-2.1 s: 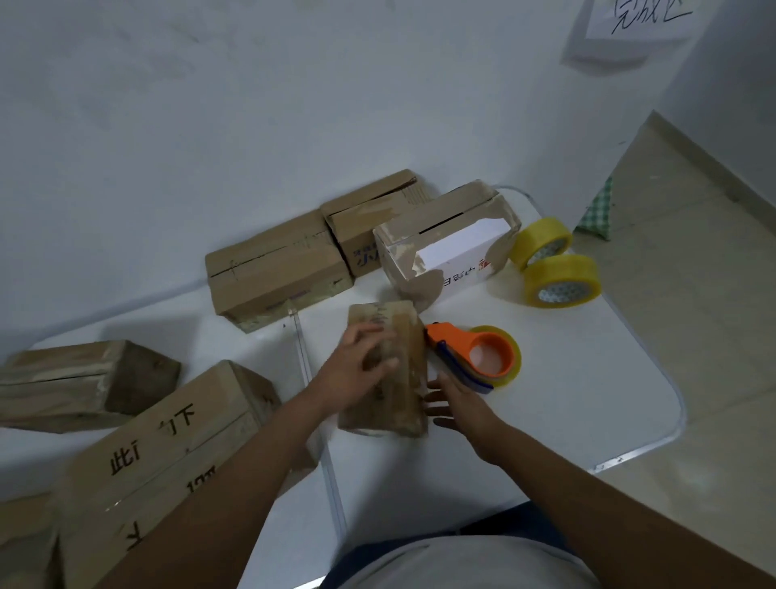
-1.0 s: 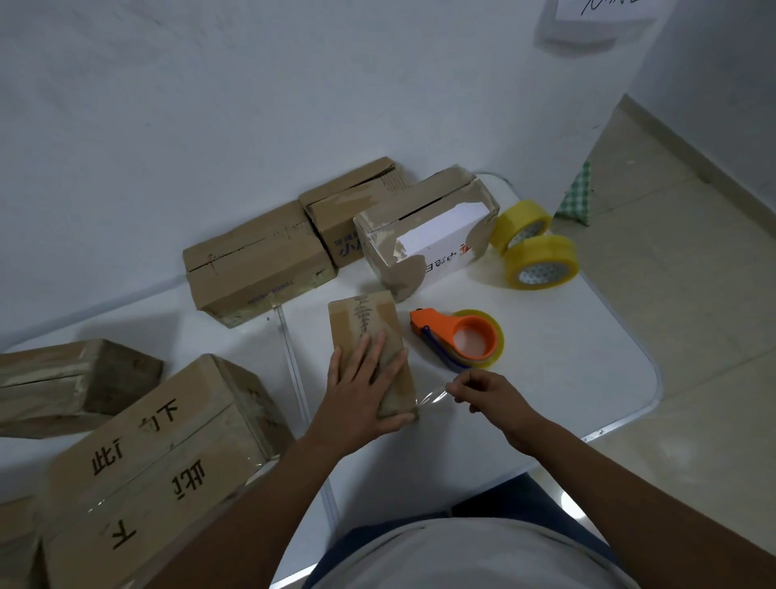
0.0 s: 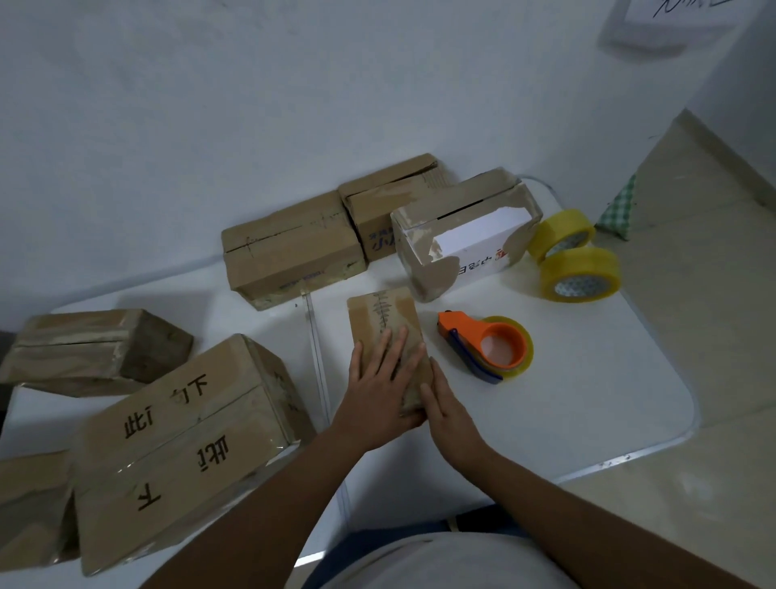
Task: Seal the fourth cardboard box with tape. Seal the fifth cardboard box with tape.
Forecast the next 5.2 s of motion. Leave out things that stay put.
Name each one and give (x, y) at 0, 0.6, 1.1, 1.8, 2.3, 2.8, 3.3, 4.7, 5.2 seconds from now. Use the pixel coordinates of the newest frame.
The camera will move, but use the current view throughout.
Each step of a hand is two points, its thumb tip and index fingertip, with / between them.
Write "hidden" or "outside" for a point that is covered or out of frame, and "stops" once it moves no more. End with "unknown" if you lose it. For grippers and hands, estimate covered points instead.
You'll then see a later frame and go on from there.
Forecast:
small narrow taped cardboard box with scribbled marking: (390, 351) (393, 355) (399, 350) (405, 344) (410, 341) (410, 339) (413, 342) (354, 317) (168, 225)
left hand: (430, 411)/(416, 346) (411, 384)/(412, 330) (315, 328)/(329, 316) (338, 379)/(342, 406) (352, 389)/(362, 395) (364, 388)/(365, 389) (358, 389)/(370, 383) (364, 326)/(310, 276) (142, 247)/(86, 218)
right hand: (424, 385)/(427, 355) (424, 390)/(431, 350) (398, 410)/(408, 363) (384, 407)/(400, 353) (372, 407)/(388, 349) (370, 399)/(387, 347) (394, 418)/(388, 348) (360, 286)/(365, 280) (154, 206)/(160, 181)

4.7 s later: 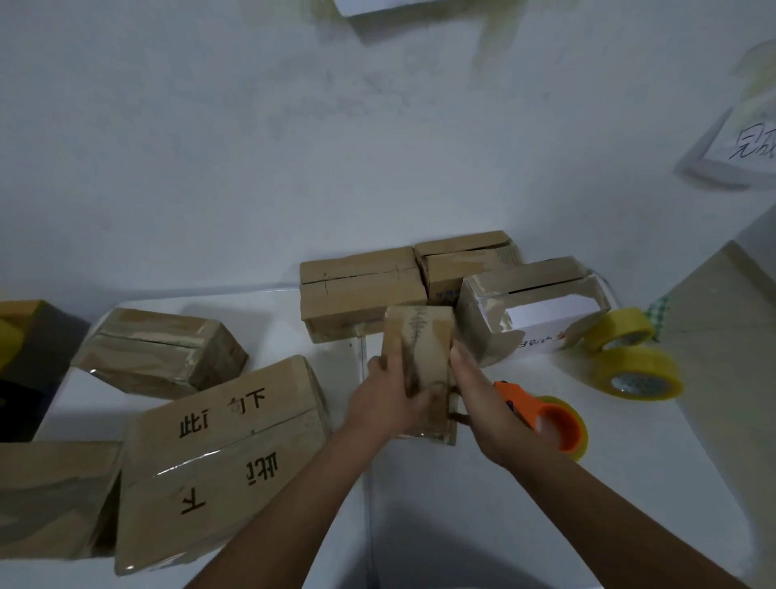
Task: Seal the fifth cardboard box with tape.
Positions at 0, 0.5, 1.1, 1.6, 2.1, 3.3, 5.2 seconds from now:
small narrow taped cardboard box with scribbled marking: (420, 370) (286, 256) (270, 298) (270, 310) (261, 311) stops
medium oblong brown cardboard box: (361, 291) (361, 291) (361, 291) (361, 291) (360, 283) (388, 316) (467, 445)
orange and blue tape dispenser: (543, 420) (543, 420) (543, 420) (543, 420) (543, 420) (543, 420) (573, 388)
left hand: (441, 383)/(395, 325) (278, 274)/(234, 240) (227, 308)/(215, 290) (273, 296)/(281, 282) (315, 315)/(334, 303) (285, 275)/(295, 268) (416, 457)/(379, 432)
right hand: (451, 345)/(445, 338) (302, 243)/(306, 222) (255, 296)/(262, 296) (301, 297)/(298, 287) (427, 295)/(425, 290) (482, 306)/(476, 303) (594, 410)/(590, 402)

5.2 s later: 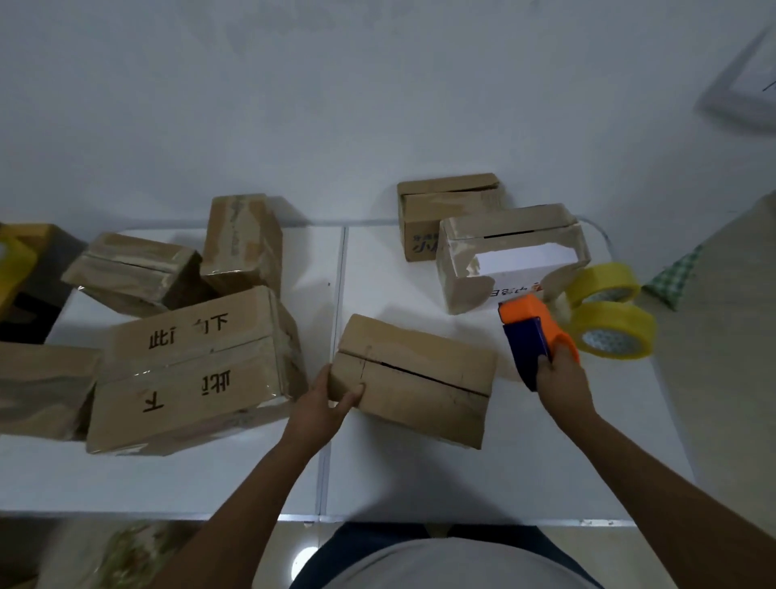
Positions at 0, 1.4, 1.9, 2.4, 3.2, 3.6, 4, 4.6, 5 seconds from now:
orange and blue tape dispenser: (536, 339) (416, 349) (416, 348) (449, 353) (443, 360) (437, 361) (438, 361) (441, 361) (448, 363)
left hand: (363, 386)/(336, 362) (363, 319)/(381, 333) (368, 326)/(375, 334) (321, 314)/(330, 318) (343, 340)/(349, 344) (346, 345)/(356, 338) (345, 337)/(352, 341) (356, 315)/(352, 315) (387, 342)/(382, 307)
right hand: (547, 359)/(546, 352) (418, 331)/(432, 342) (416, 331)/(429, 338) (437, 331)/(458, 344) (427, 340)/(461, 345) (422, 341)/(456, 345) (423, 339)/(457, 346) (425, 340)/(458, 345) (427, 344)/(470, 355)

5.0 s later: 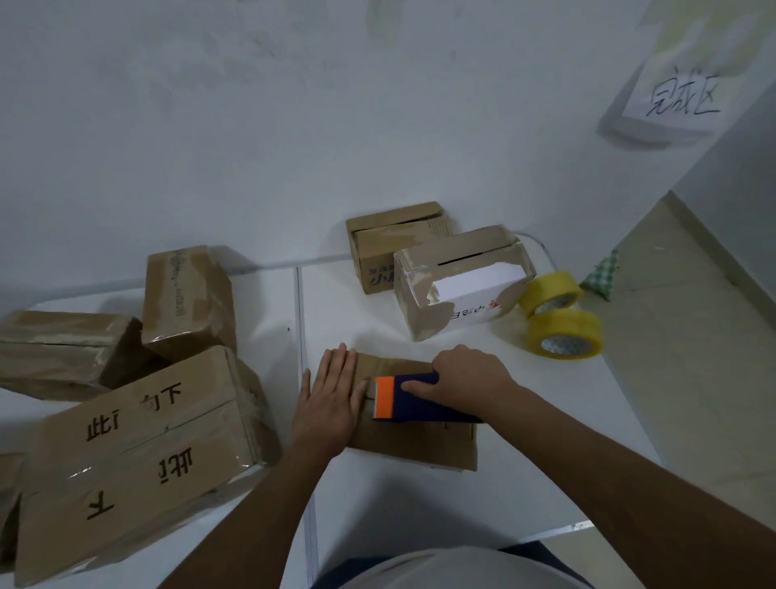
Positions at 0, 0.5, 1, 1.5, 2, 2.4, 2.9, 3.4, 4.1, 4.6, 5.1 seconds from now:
medium oblong brown cardboard box: (401, 412) (406, 409) (377, 402) (349, 379) (356, 377) (358, 377) (360, 379) (355, 377) (347, 374) (340, 372) (339, 367)
orange and blue tape dispenser: (426, 398) (500, 419) (465, 427) (440, 411) (483, 431) (510, 443) (508, 440) (478, 414) (474, 398) stops
left hand: (360, 384)/(349, 348) (360, 383)/(351, 346) (389, 384)/(390, 356) (369, 371)/(365, 337) (409, 385)/(407, 347) (418, 396)/(410, 360) (424, 402)/(415, 362) (420, 404)/(414, 361) (404, 437)/(387, 371) (385, 446)/(382, 376) (336, 451)/(373, 389)
right hand: (402, 381)/(445, 385) (482, 397)/(517, 412) (451, 404)/(484, 419) (430, 391)/(457, 408) (472, 408)/(504, 428) (503, 423)/(531, 442) (499, 429)/(518, 412) (470, 394)/(480, 392) (449, 425)/(430, 426) (405, 434)/(398, 435) (444, 419)/(429, 413)

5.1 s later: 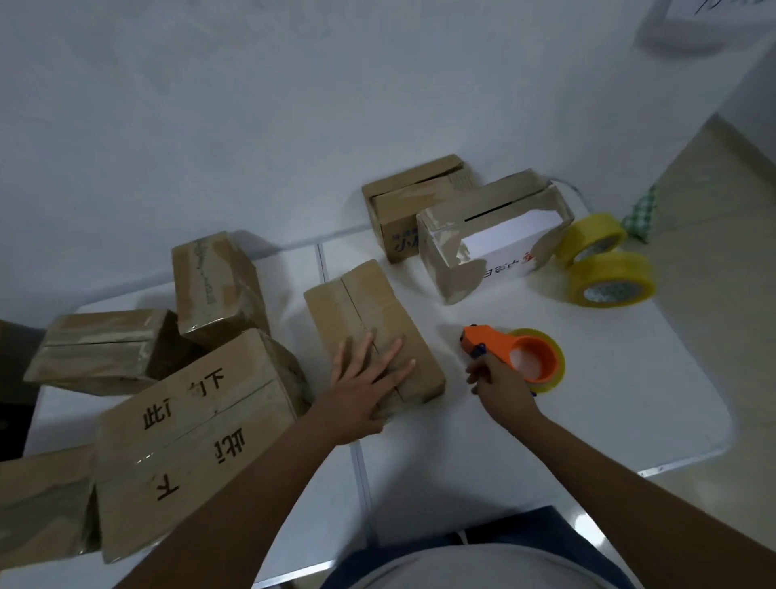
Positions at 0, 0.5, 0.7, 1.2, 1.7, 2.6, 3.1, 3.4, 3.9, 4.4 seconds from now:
medium oblong brown cardboard box: (373, 338) (382, 339) (397, 342) (407, 324) stops
orange and blue tape dispenser: (514, 356) (513, 353) (507, 350) (493, 347) (495, 373) (492, 380) (514, 375) (517, 374) (549, 370) (548, 371)
left hand: (381, 420)/(411, 356) (379, 411)/(398, 359) (388, 411)/(409, 364) (409, 398)/(420, 346) (426, 335)/(444, 346) (442, 360)/(441, 357) (377, 353)/(381, 357) (379, 357)/(380, 364) (346, 364)/(348, 368) (339, 360)/(340, 363)
right hand: (487, 380)/(471, 376) (496, 369)/(513, 367) (506, 357)/(520, 364) (515, 339)/(512, 344) (508, 349)/(510, 359) (485, 354)/(494, 355) (498, 351)/(510, 352) (495, 349)/(515, 354) (530, 352)/(551, 358) (532, 354)/(557, 366)

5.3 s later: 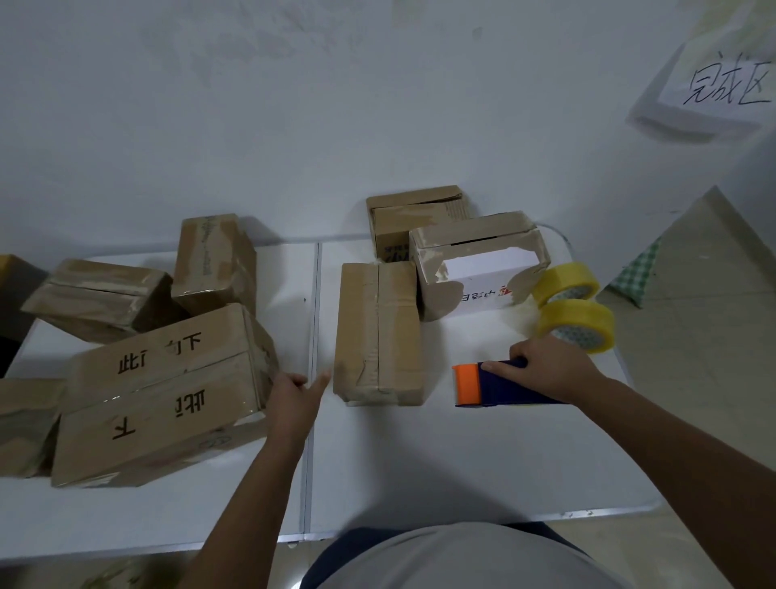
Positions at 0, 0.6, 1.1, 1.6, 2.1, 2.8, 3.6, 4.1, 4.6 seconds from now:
orange and blue tape dispenser: (509, 384) (498, 390) (493, 389) (493, 394) (512, 396) (518, 392) (510, 365) (504, 384) (504, 384)
left hand: (328, 371)/(307, 380) (339, 377)/(314, 381) (337, 373)/(307, 353) (359, 399)/(388, 381) (429, 386)/(440, 354) (430, 383)/(435, 370) (430, 383)/(436, 369) (422, 396)/(432, 365) (398, 406)/(407, 368)
right hand: (484, 360)/(521, 374) (473, 367)/(515, 381) (466, 365)/(507, 380) (471, 368)/(510, 386) (495, 373)/(532, 386) (512, 378)/(534, 381) (502, 358)/(519, 359) (467, 382)/(459, 388) (456, 390)/(452, 400)

